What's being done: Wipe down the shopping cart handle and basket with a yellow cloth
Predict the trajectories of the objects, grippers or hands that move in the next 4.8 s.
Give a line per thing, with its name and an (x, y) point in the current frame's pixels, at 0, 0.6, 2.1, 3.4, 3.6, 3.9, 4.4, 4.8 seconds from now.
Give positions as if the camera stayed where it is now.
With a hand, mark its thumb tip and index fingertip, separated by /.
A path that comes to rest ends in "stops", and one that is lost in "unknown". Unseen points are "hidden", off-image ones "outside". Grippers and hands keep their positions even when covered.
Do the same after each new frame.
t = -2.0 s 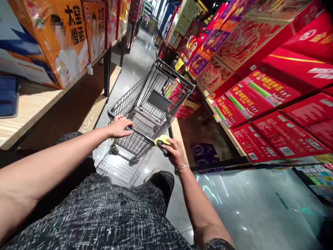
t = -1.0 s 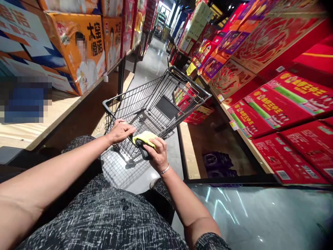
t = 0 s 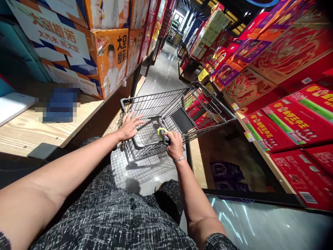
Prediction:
metal wire shopping cart: (165, 125) (177, 132) (182, 142) (181, 139) (180, 137) (178, 135) (174, 135) (175, 133)
yellow and gray cloth: (163, 135) (134, 158) (216, 166) (145, 154) (153, 151) (170, 139) (158, 149) (166, 147)
left hand: (135, 131)/(144, 123) (137, 128)/(144, 115) (144, 134)/(146, 132) (143, 130)/(142, 129) (141, 121)/(138, 123) (157, 127)/(159, 127) (157, 124)/(154, 125) (173, 131)/(173, 133)
right hand: (169, 141)/(163, 134) (132, 166)/(131, 165) (217, 168)/(214, 164) (143, 161)/(141, 160) (152, 157)/(150, 156) (166, 149)/(163, 146) (159, 155)/(158, 156) (164, 156)/(161, 154)

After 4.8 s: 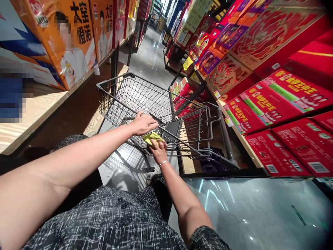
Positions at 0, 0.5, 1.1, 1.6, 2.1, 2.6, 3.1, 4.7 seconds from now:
metal wire shopping cart: (159, 124) (156, 119) (154, 118) (152, 116) (147, 116) (141, 114) (142, 113) (149, 111)
yellow and gray cloth: (152, 139) (164, 142) (147, 146) (166, 142) (177, 138) (164, 122) (202, 115) (205, 126)
left hand: (156, 122)/(156, 124) (154, 116)/(149, 119) (161, 124)/(160, 126) (163, 121)/(163, 128) (156, 120)/(157, 129) (142, 124)/(144, 129) (136, 121)/(141, 124) (146, 103)/(140, 83)
right hand: (151, 148)/(148, 147) (163, 151)/(160, 149) (145, 152)/(144, 151) (162, 153)/(159, 149) (184, 148)/(174, 138) (176, 125)/(166, 124) (201, 123)/(202, 117) (213, 136)/(206, 125)

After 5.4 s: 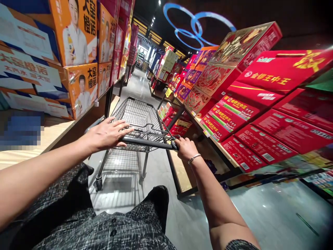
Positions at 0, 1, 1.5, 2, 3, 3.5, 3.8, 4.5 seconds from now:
metal wire shopping cart: (136, 128) (148, 131) (155, 136) (151, 138) (138, 134) (139, 129) (139, 129) (145, 136)
yellow and gray cloth: (175, 142) (157, 138) (162, 140) (152, 141) (125, 113) (129, 141) (120, 125) (125, 145)
left hand: (126, 143)/(133, 129) (141, 137)/(136, 140) (135, 134)/(127, 136) (118, 123)/(115, 124) (112, 112)/(110, 112) (113, 112)/(111, 110) (115, 111)/(110, 110) (125, 109)/(116, 108)
right hand: (179, 149)/(176, 146) (163, 150)/(159, 136) (166, 148)/(162, 138) (155, 148)/(153, 138) (128, 118)/(125, 108) (133, 141)/(129, 141) (125, 129)/(121, 126) (129, 149)/(124, 147)

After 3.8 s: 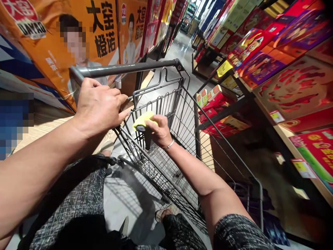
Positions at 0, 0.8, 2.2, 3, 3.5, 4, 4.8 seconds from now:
metal wire shopping cart: (172, 149) (179, 161) (176, 149) (175, 156) (174, 159) (176, 157) (176, 161)
yellow and gray cloth: (144, 123) (147, 147) (192, 115) (182, 144) (167, 152) (148, 162) (200, 140)
left hand: (132, 109)/(128, 102) (152, 104)/(139, 98) (155, 107)/(146, 91) (158, 110)/(146, 86) (163, 109)/(152, 86) (161, 107)/(147, 89) (165, 106)/(150, 88)
right hand: (150, 131)/(145, 126) (152, 154)/(146, 149) (193, 125)/(195, 113) (178, 149)/(177, 143) unknown

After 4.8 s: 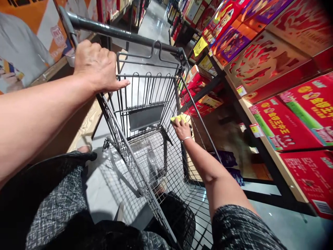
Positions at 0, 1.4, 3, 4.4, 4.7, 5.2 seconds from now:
metal wire shopping cart: (156, 142) (160, 144) (158, 142) (161, 144) (164, 145) (161, 147)
yellow and gray cloth: (180, 119) (149, 165) (162, 174) (201, 187) (185, 211) (175, 210)
left hand: (134, 83)/(114, 62) (139, 115)/(136, 102) (146, 152)/(145, 135) (146, 155)/(145, 131) (149, 153)/(141, 130) (148, 150)/(139, 132)
right hand: (176, 127)/(172, 122) (161, 169)/(150, 164) (168, 178)/(166, 174) (205, 203)/(197, 198) (198, 225)/(184, 214) (186, 233)/(175, 214)

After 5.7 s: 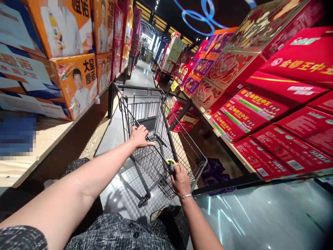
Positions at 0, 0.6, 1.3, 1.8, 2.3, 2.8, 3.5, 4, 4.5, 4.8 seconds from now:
metal wire shopping cart: (156, 142) (155, 139) (152, 144) (154, 144) (156, 146) (158, 146) (162, 141) stops
yellow and gray cloth: (171, 166) (195, 147) (133, 137) (131, 130) (141, 132) (111, 130) (134, 139) (159, 151) (143, 139) (150, 140)
left hand: (156, 143)/(148, 137) (145, 142)/(149, 129) (133, 145)/(132, 133) (132, 133)/(128, 126) (117, 138)/(132, 128) (78, 106)/(118, 112) (114, 144)/(124, 128) (117, 138)/(123, 128) (126, 143)/(134, 130) (125, 140)/(130, 130)
right hand: (172, 171)/(171, 166) (195, 146)/(197, 147) (140, 138)/(139, 128) (133, 139)/(136, 126) (137, 134)/(148, 122) (101, 147)/(86, 144) (128, 148)/(120, 147) (154, 157)/(150, 157) (143, 147)/(141, 133) (152, 149)/(146, 137)

